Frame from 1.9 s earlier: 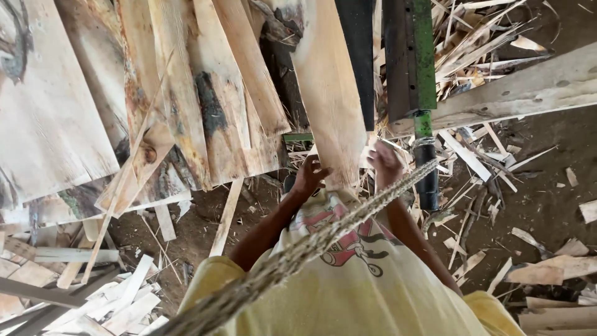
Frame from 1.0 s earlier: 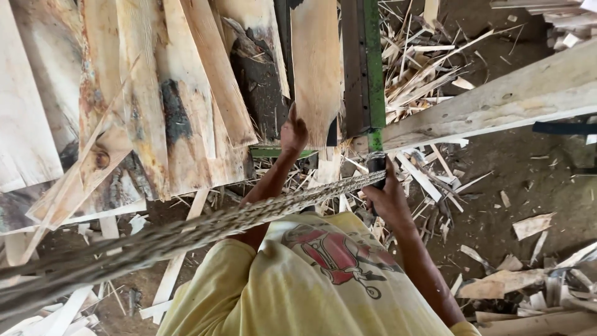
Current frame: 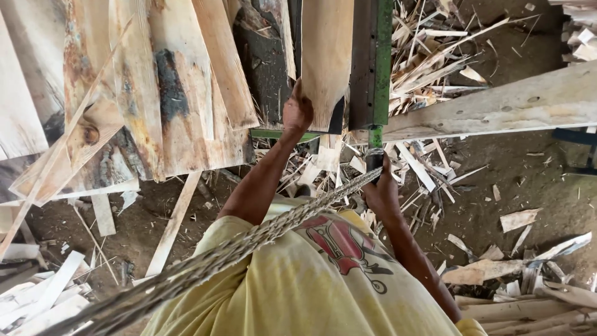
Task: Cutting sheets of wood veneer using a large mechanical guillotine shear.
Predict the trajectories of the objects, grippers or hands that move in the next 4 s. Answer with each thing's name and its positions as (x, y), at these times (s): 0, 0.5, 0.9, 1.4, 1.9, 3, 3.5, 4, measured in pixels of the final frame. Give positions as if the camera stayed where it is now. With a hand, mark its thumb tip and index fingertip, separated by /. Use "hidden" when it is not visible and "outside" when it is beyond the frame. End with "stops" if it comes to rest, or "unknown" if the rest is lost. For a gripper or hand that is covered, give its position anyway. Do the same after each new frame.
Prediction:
long pale veneer strip: (326, 54) (323, 67) (316, 69) (302, 39) (305, 17) (336, 33) (336, 37) (334, 38)
green guillotine blade arm with handle: (375, 61) (377, 76) (359, 77) (369, 54) (374, 33) (379, 37) (373, 39) (370, 47)
left hand: (304, 99)/(298, 77) (301, 100)/(294, 80) (294, 105)/(289, 84) (333, 93)/(305, 69) (313, 68)/(311, 59) (322, 80)/(314, 50) stops
right hand: (363, 180)/(384, 150) (370, 182)/(384, 154) (349, 179)/(358, 167) (357, 175)/(368, 161) (360, 173)/(371, 157) (366, 180)/(378, 154) (363, 184)/(377, 158) (358, 176)/(373, 155)

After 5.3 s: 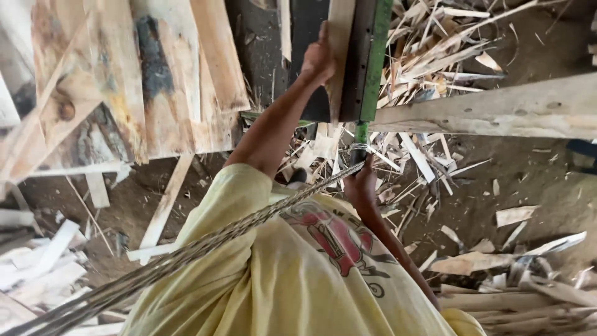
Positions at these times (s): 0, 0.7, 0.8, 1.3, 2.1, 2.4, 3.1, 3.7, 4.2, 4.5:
long pale veneer strip: (340, 42) (318, 25) (315, 28) outside (184, 37) (172, 35) (284, 51) (274, 40) (222, 42) (205, 23)
green guillotine blade arm with handle: (369, 56) (378, 43) (380, 42) (381, 55) (377, 73) (361, 64) (369, 58) (369, 53) (387, 76) (379, 39)
left hand: (327, 58)/(321, 23) (310, 69)/(313, 63) (309, 91)/(312, 82) (287, 26)/(280, 16) (300, 51)/(290, 50) (293, 51)/(286, 48) (278, 113)/(279, 113) (269, 111)/(270, 107) (227, 88)/(224, 74) (272, 82)/(257, 61)
right hand: (349, 172)/(361, 156) (356, 172)/(369, 156) (355, 171)/(370, 156) (362, 176)/(375, 156) (358, 173)/(367, 155) (341, 166)/(353, 154) (338, 167)/(356, 153) (341, 169)/(358, 156) (382, 172)/(374, 159) (330, 158)/(332, 158)

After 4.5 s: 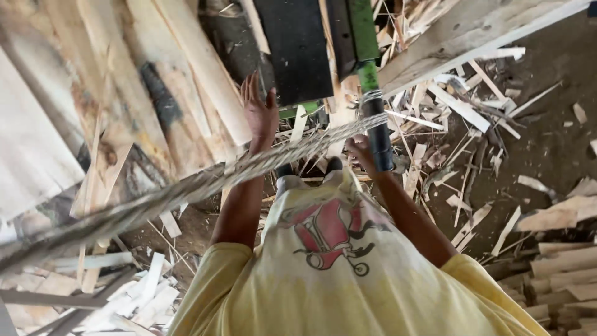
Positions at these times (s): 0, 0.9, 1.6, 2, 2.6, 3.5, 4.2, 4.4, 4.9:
green guillotine blade arm with handle: (356, 33) (356, 33) (356, 33) (356, 33) (359, 49) (364, 50) (356, 45) (361, 43) (362, 39)
short pale veneer piece: hidden hidden outside outside (252, 58) (266, 56) (272, 77) (283, 69) (306, 46)
left hand: (269, 86)/(250, 71) (286, 79)/(268, 65) (291, 70)/(269, 54) outside (214, 80)/(216, 79) (243, 47)/(240, 44) (242, 83)/(242, 84) (262, 97)/(268, 93) (311, 62)/(290, 30)
right hand: (349, 143)/(352, 142) (334, 100)/(332, 97) (397, 65)/(393, 59) (390, 62)/(384, 42) (366, 167)/(370, 146) (372, 150)/(385, 126) (369, 151)/(371, 141) (377, 160)/(379, 136) (369, 160)/(378, 132)

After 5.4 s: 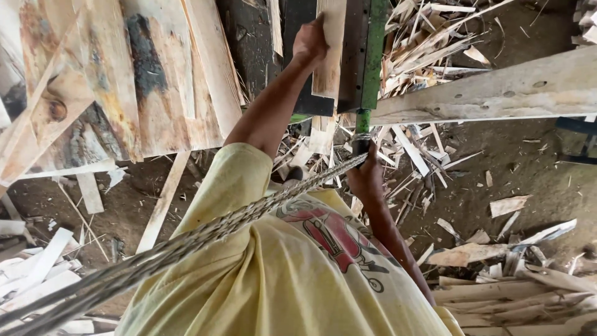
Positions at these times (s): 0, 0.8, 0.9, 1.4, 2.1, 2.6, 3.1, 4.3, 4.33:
long pale veneer strip: (213, 56) (213, 56) (213, 56) (213, 56) (213, 56) (212, 18) (86, 83) hidden hidden
green guillotine blade arm with handle: (368, 54) (359, 53) (359, 57) (368, 44) (366, 34) outside stops
short pale veneer piece: (330, 42) (335, 53) (336, 54) (266, 51) (205, 51) (263, 123) (215, 135) hidden hidden
left hand: (322, 44)/(323, 12) (319, 40)/(323, 11) (329, 39)/(324, 6) (265, 75)/(250, 57) (238, 73)/(219, 61) (275, 136)/(269, 147) (215, 140)/(210, 132) (109, 209)/(95, 190) (118, 202)/(105, 182)
right hand: (350, 162)/(367, 138) (347, 162)/(360, 146) (344, 163)/(356, 151) (350, 164)/(363, 150) (368, 156)/(369, 146) (287, 172)/(286, 156) (268, 173)/(267, 157) (180, 200)/(176, 186) (183, 197)/(179, 183)

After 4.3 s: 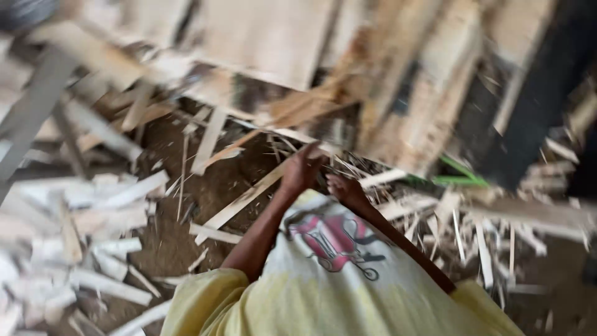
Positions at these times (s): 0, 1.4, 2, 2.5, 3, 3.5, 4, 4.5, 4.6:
wide veneer sheet with knot holes: (266, 37) (266, 37) outside outside outside (286, 1) (301, 19) outside outside
left hand: (323, 162)/(320, 144) (343, 122)/(338, 99) (331, 92)/(317, 72) (293, 72)/(271, 54) (256, 59)/(221, 47) (259, 62)/(251, 69) outside (239, 23)/(220, 19) outside
right hand: (330, 188)/(330, 176) (369, 131)/(380, 119) (378, 126)/(389, 125) (386, 121)/(401, 117) (327, 73)/(345, 50) (362, 76)/(365, 79) (360, 94)/(365, 97) stops

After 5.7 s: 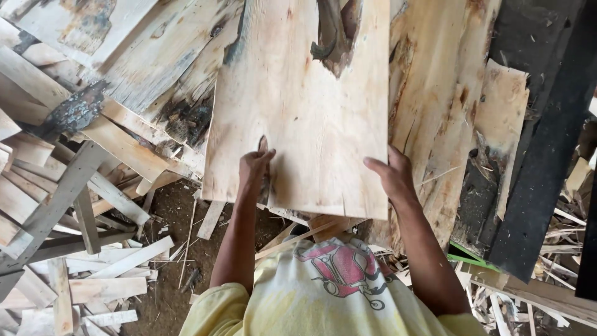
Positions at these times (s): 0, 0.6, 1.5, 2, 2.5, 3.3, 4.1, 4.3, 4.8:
wide veneer sheet with knot holes: (303, 103) (303, 128) (334, 93) (325, 112) (327, 113) (305, 92) (323, 86) (319, 89) (322, 83)
tapered veneer strip with bark edge: hidden hidden hidden hidden hidden (418, 126) (429, 125) (432, 127) (492, 159)
left hand: (273, 153)/(268, 157) (297, 158)/(288, 157) (352, 106)/(344, 89) (347, 107)/(335, 88) (342, 101)/(336, 82) (346, 99)/(333, 84) (357, 110)/(344, 91) (356, 111)/(343, 92) (440, 208)/(435, 182)
right hand: (365, 160)/(368, 145) (373, 172)/(384, 181) (381, 154)/(395, 170) (385, 128)/(400, 143) (376, 115)/(389, 121) (424, 110)/(422, 108) (379, 201)/(408, 181) (387, 197)/(418, 172) (470, 236)/(475, 229)

